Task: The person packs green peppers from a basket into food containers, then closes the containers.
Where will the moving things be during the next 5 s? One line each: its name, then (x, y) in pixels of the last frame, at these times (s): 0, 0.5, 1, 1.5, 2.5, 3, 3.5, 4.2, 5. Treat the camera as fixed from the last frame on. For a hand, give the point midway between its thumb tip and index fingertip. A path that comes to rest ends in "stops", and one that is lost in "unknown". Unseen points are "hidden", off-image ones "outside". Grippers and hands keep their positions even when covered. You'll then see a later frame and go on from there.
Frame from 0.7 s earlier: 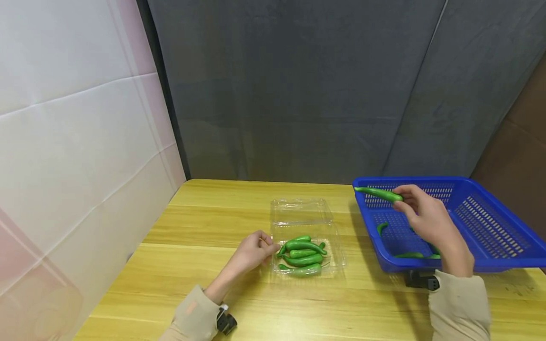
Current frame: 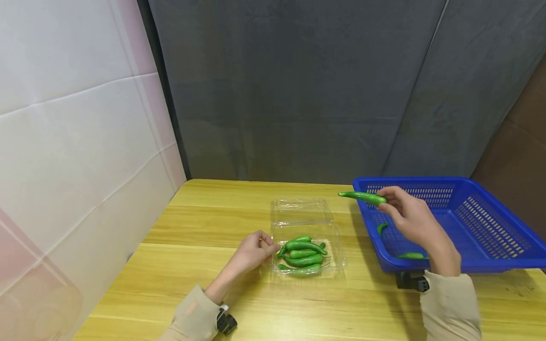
light green pepper: (363, 196) (352, 200) (342, 205) (333, 210) (320, 222) (316, 228) (312, 234) (306, 241) (302, 248)
right hand: (365, 201) (354, 204) (344, 207) (336, 211) (322, 221) (318, 225) (314, 230) (306, 239) (302, 247)

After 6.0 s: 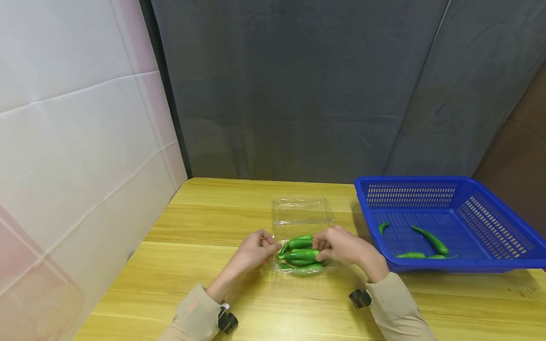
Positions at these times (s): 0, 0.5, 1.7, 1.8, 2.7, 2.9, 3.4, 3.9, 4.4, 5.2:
right hand: (303, 255) (303, 253) (303, 247) (304, 245) (317, 222) (324, 218) (336, 211) (349, 207) (363, 204) (381, 207)

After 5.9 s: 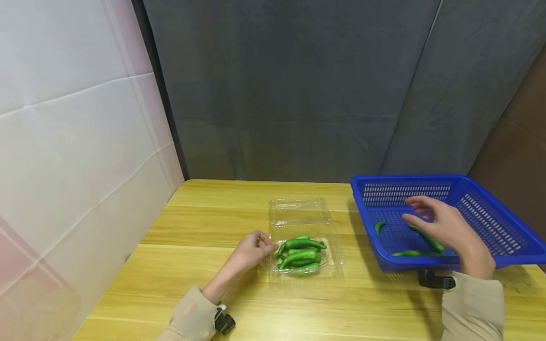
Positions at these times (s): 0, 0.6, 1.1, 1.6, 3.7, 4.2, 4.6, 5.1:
curved dark green pepper: (430, 240) (430, 240) (430, 240) (430, 240) hidden (427, 218) (426, 211) (424, 202)
right hand: (391, 209) (396, 213) (403, 219) (416, 225) unknown

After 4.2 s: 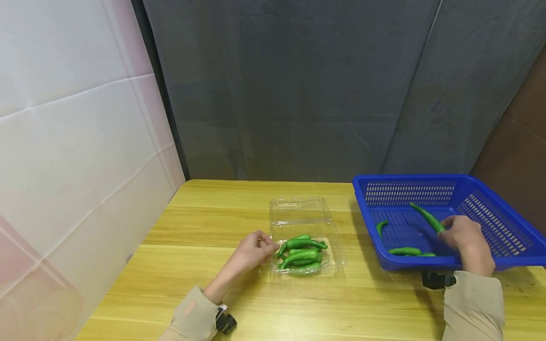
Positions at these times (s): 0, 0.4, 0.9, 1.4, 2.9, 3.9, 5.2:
curved dark green pepper: (429, 217) (428, 210) (426, 201) (412, 197) (374, 192) (350, 197) (322, 212)

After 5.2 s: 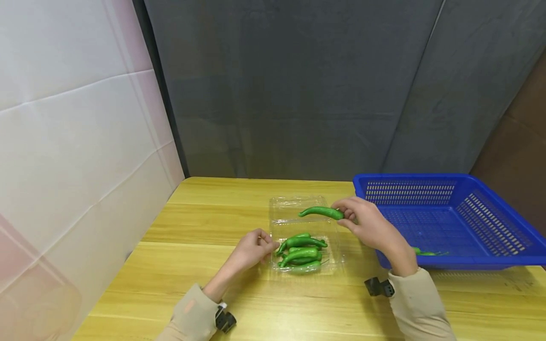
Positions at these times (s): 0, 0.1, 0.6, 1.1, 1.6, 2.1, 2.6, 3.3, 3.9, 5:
curved dark green pepper: (322, 210) (321, 211) (314, 217) (308, 223) (303, 230) (300, 236) (299, 240) (299, 246) stops
right hand: (323, 215) (322, 216) (314, 219) (308, 225) (303, 231) (300, 237) (299, 240) (299, 244) stops

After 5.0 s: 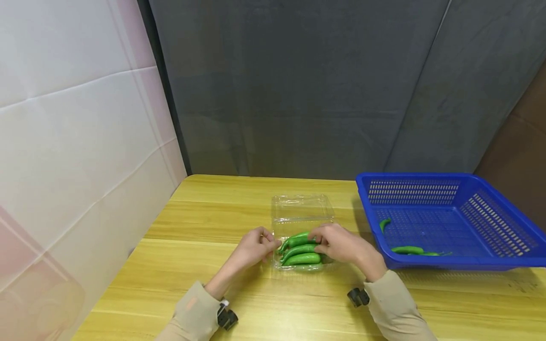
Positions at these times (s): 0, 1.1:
right hand: (299, 245) (316, 223)

